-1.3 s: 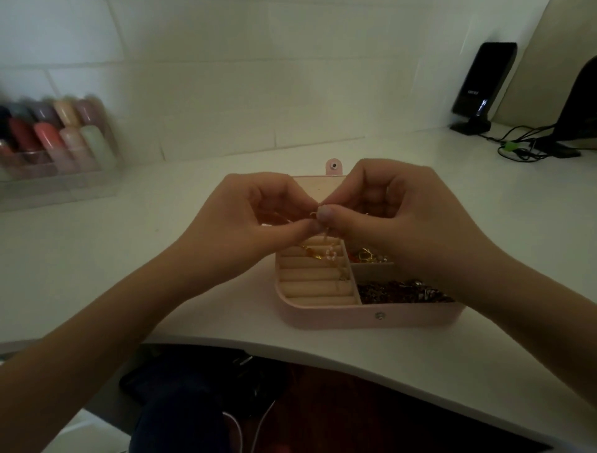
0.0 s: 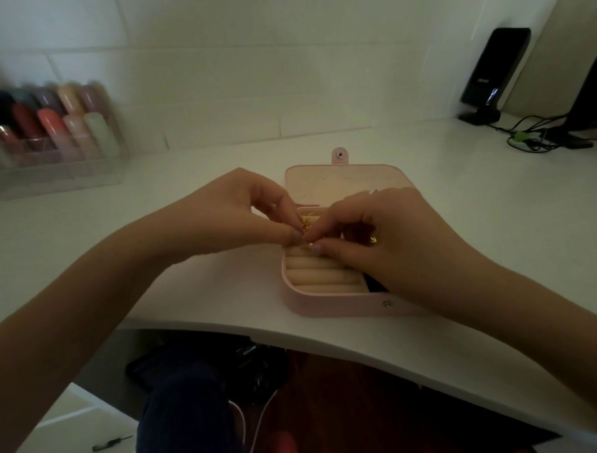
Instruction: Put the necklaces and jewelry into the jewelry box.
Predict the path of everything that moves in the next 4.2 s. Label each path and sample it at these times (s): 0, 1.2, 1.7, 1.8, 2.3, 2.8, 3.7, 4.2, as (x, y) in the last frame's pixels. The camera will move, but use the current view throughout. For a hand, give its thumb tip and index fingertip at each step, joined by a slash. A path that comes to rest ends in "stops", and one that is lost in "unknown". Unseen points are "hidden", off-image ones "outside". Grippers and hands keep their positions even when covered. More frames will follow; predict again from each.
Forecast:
pink jewelry box: (373, 262) (377, 257) (369, 254) (369, 251) (379, 214) (383, 205) (368, 203) (340, 183)
pearl flower gold earring: (309, 243) (313, 255) (313, 255) (313, 255) (313, 255) hidden hidden hidden
left hand: (314, 245)/(307, 236) (289, 250)/(305, 215) (314, 211)/(304, 190) (321, 214)/(321, 170) (308, 159)/(310, 110) (294, 166)/(319, 131) (347, 234)/(324, 148) (321, 212)/(286, 144)
right hand: (306, 248)/(294, 245) (397, 152)/(381, 141) (403, 189)/(402, 196) (406, 189)/(403, 181) (431, 166)/(444, 128) (447, 169)/(420, 166) (378, 246)/(355, 168) (356, 207)/(362, 149)

